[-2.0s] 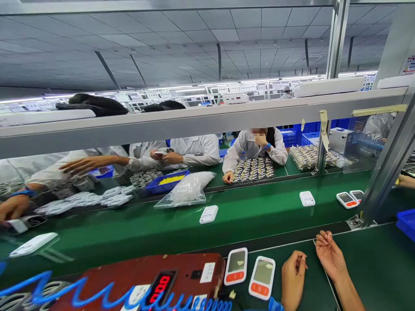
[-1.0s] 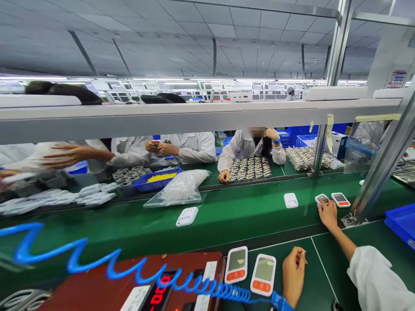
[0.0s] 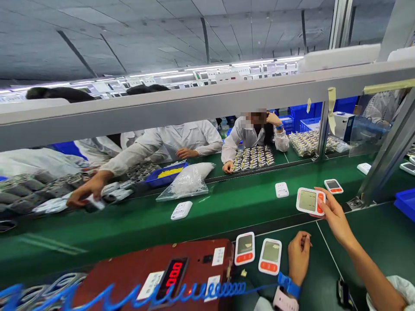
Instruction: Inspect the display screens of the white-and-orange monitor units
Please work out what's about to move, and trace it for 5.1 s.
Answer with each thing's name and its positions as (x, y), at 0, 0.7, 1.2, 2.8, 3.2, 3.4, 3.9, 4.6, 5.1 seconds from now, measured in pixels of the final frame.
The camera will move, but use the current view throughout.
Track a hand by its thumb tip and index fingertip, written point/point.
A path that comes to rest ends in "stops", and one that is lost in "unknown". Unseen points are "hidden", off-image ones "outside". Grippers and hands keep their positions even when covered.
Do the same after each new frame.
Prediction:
white-and-orange monitor unit: (311, 201) (314, 209) (312, 209) hidden hidden hidden hidden hidden hidden
white-and-orange monitor unit: (333, 186) (333, 186) (333, 186) (333, 186) (286, 197) (276, 197) (293, 206) (326, 208) (325, 211)

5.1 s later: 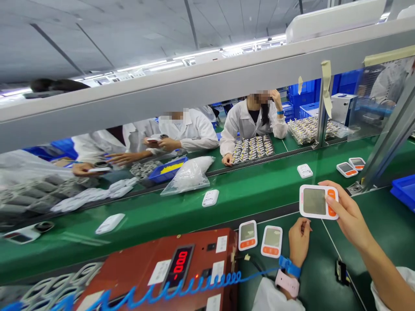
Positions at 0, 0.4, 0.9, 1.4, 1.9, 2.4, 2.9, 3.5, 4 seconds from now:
white-and-orange monitor unit: (318, 202) (317, 202) (369, 182) (404, 166) (393, 166) (381, 166) (378, 168) (276, 194) (254, 209)
left hand: (308, 221)/(311, 224) (307, 222)/(311, 226) (307, 220)/(310, 222) (309, 218)/(310, 222) (309, 218)/(310, 222) (309, 218)/(310, 222) (310, 218)/(310, 221) (275, 194)/(271, 189) (257, 198)/(261, 192)
right hand: (326, 197)/(320, 184) (328, 197)/(322, 182) (359, 186)/(352, 168) (382, 177)/(372, 163) (377, 173)/(368, 160) (378, 164)/(361, 162) (377, 164)/(360, 163) (294, 185)/(292, 171) (295, 192)/(288, 181)

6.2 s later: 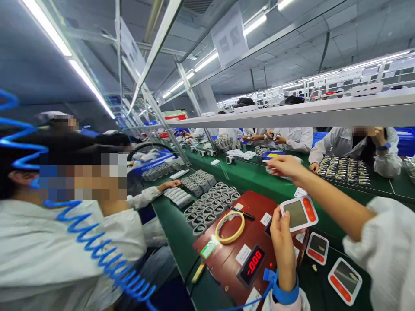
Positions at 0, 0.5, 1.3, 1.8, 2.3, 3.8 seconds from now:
white-and-orange monitor unit: (299, 213) (310, 216) (330, 221) (333, 223) (338, 228) outside
left hand: (288, 211)/(287, 204) (303, 209)/(300, 201) (323, 214)/(323, 210) (327, 216)/(327, 209) (329, 220)/(331, 212) (336, 219)/(338, 215)
right hand: (264, 160)/(267, 165) (248, 167)/(253, 170) (331, 213)/(334, 220) (331, 213)/(334, 221) (334, 214)/(356, 224) (401, 304)/(393, 295)

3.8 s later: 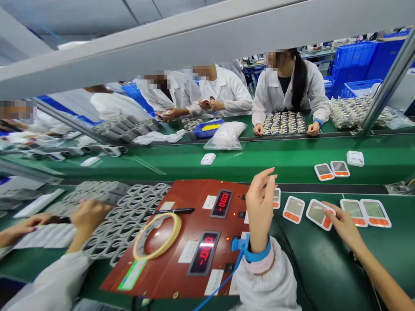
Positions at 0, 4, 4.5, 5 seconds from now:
white-and-orange monitor unit: (320, 214) hidden (289, 204) (289, 204)
white-and-orange monitor unit: (324, 172) hidden (384, 204) (384, 181)
left hand: (272, 176)/(275, 171) (328, 168)/(325, 160) (355, 192)/(354, 184) (348, 182)/(340, 170)

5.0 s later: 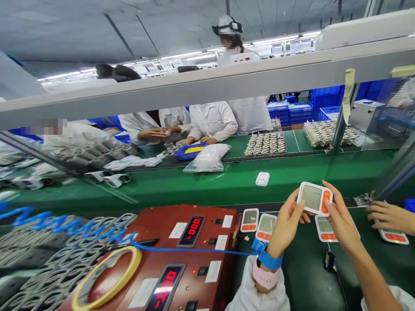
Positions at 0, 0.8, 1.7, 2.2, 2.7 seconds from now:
white-and-orange monitor unit: (392, 233) (392, 233) (392, 233) (355, 222) (313, 208)
left hand: (306, 200)/(305, 188) (305, 199)/(308, 189) (388, 249)/(385, 222) (395, 243)/(374, 204) (327, 226)/(306, 197)

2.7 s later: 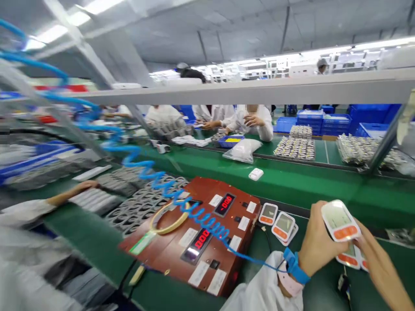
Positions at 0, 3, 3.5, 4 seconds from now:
white-and-orange monitor unit: (364, 261) hidden hidden (352, 228)
left hand: (353, 244)/(333, 207) (327, 217)/(334, 213) (333, 224)/(340, 215) (338, 221)/(339, 211)

